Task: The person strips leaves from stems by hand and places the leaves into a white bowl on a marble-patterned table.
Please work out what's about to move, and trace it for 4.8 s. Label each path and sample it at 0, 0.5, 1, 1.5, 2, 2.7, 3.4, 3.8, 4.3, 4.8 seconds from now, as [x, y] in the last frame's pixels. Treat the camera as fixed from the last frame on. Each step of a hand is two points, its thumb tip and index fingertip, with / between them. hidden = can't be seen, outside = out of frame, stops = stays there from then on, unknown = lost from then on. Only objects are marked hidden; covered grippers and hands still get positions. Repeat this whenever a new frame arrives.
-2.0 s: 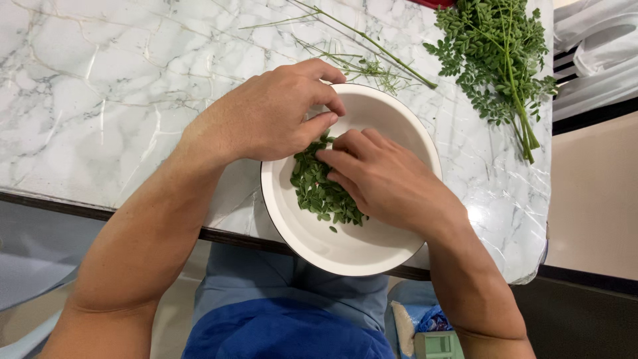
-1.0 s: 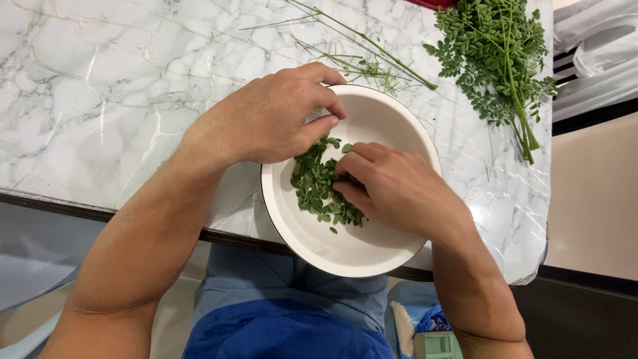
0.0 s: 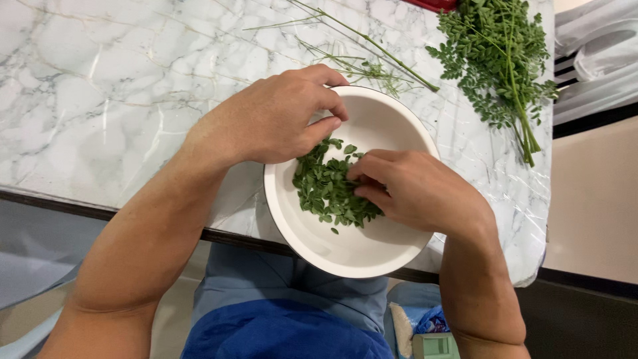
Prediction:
left hand: [332, 122]/[338, 119] [329, 124]/[338, 120] [335, 121]/[340, 115] [336, 121]/[340, 118] [334, 119]/[339, 116] [352, 126]/[364, 118] [360, 105]/[365, 97] [424, 58]/[433, 42] outside outside
right hand: [360, 196]/[357, 180] [371, 175]/[365, 160] [375, 215]/[367, 189] [371, 176]/[360, 166] [358, 193]/[348, 179] [379, 145]/[374, 136] [553, 45]/[554, 37] [521, 19]/[516, 7] [435, 4]/outside outside

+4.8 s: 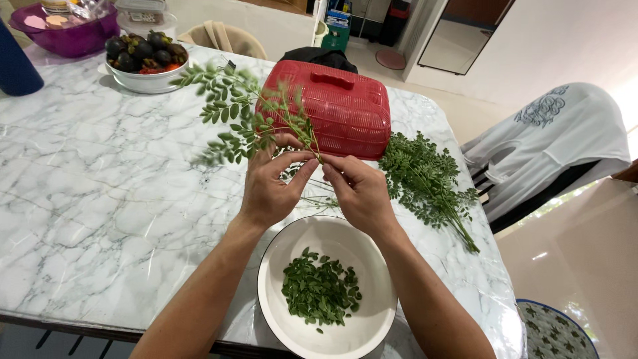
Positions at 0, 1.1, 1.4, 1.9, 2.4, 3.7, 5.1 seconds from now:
long leafy moringa branch: [267, 112] [267, 121] [285, 112] [416, 120] hidden hidden hidden
handful of leafy moringa sprigs: hidden hidden hidden [300, 190] [299, 224] [276, 210] [301, 229]
left hand: [315, 167]/[312, 157] [321, 173]/[323, 170] [328, 180]/[324, 177] [322, 176]/[323, 172] [330, 192]/[335, 192] [302, 173]/[306, 174] [333, 213]/[335, 210]
right hand: [327, 168]/[322, 152] [331, 172]/[322, 167] [336, 169]/[329, 172] [436, 161]/[438, 162] [387, 177]/[390, 180] [396, 178]/[394, 177] [340, 215]/[341, 211]

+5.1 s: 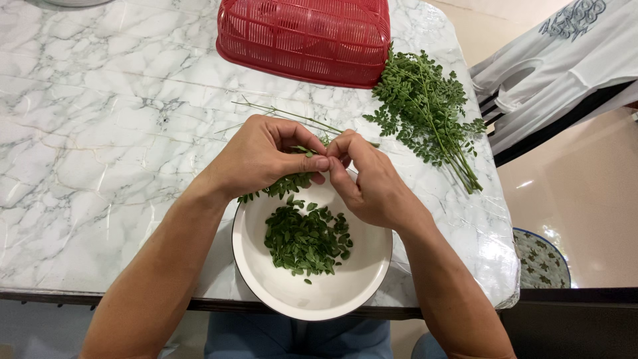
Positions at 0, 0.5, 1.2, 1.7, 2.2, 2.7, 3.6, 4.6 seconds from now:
handful of leafy moringa sprigs: [284, 182] [290, 187] [272, 165] [273, 167] [283, 187] [288, 193] [290, 166] [298, 180]
left hand: [322, 162]/[325, 157] [325, 163]/[327, 165] [301, 134]/[307, 137] [303, 136]/[308, 139] [317, 168]/[325, 164] [318, 177]/[335, 163] [283, 163]/[286, 156] [305, 174]/[315, 166]
right hand: [330, 163]/[332, 158] [333, 169]/[339, 161] [382, 127]/[379, 126] [352, 143]/[349, 138] [331, 179]/[327, 140] [320, 189]/[314, 171] [349, 179]/[346, 173] [323, 178]/[318, 169]

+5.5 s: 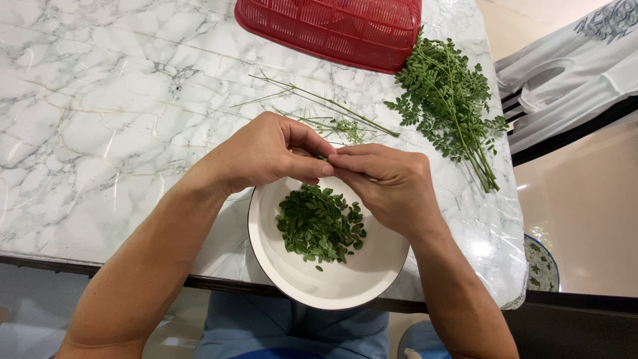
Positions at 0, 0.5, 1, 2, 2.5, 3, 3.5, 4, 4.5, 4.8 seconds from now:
handful of leafy moringa sprigs: [324, 159] [339, 164] [330, 151] [340, 148] [326, 152] [323, 147] [303, 130] [312, 144] [317, 154] [331, 157]
left hand: [328, 171]/[332, 158] [324, 161]/[330, 155] [305, 146]/[310, 140] [322, 150]/[324, 143] [342, 163]/[351, 151] [341, 156]/[345, 154] [327, 139]/[333, 134] [331, 157]/[338, 153] [335, 167]/[348, 139] [329, 161]/[336, 151]
right hand: [336, 170]/[332, 155] [347, 171]/[343, 160] [372, 163]/[370, 152] [358, 156]/[355, 144] [359, 158]/[353, 151] [363, 154]/[355, 155] [365, 127]/[358, 117] [355, 154]/[352, 127] [330, 172]/[328, 151] [340, 167]/[338, 154]

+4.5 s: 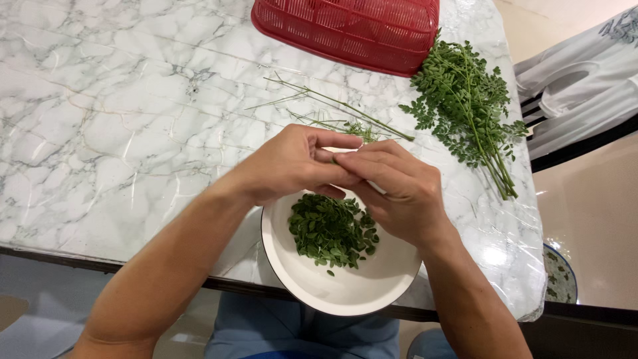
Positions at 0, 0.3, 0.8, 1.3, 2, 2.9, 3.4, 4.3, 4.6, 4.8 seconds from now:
handful of leafy moringa sprigs: [331, 160] [345, 163] [360, 171] [330, 151] [335, 163] [350, 169] [338, 162] [336, 169] hidden hidden
left hand: [349, 173]/[361, 145] [342, 167]/[350, 156] [340, 168]/[347, 161] [322, 152]/[327, 144] [327, 160]/[336, 155] [341, 164]/[343, 170] [332, 160]/[332, 161] [331, 170]/[331, 172] [328, 192]/[330, 184] [321, 198]/[334, 193]
right hand: [343, 178]/[342, 157] [353, 174]/[352, 161] [351, 174]/[352, 163] [356, 205]/[350, 185] [358, 191]/[355, 180] [347, 183]/[346, 163] [351, 174]/[348, 166] [343, 178]/[338, 173] [388, 121]/[385, 123] [384, 122]/[388, 108]

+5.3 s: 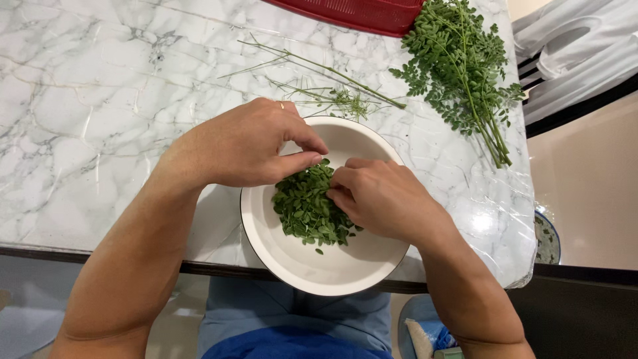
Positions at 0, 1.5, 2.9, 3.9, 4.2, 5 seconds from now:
tiny moringa sprig: hidden [343, 153] [339, 125] [326, 108] [339, 116] [341, 123]
left hand: [312, 161]/[320, 152] [329, 147]/[331, 155] [333, 125]/[334, 128] [317, 103]/[319, 109] [330, 114]/[333, 115] [330, 129]/[335, 133]
right hand: [332, 196]/[336, 192] [355, 165]/[357, 159] [343, 137]/[338, 118] [354, 148]/[348, 132] [346, 126]/[347, 113] [351, 131]/[351, 120]

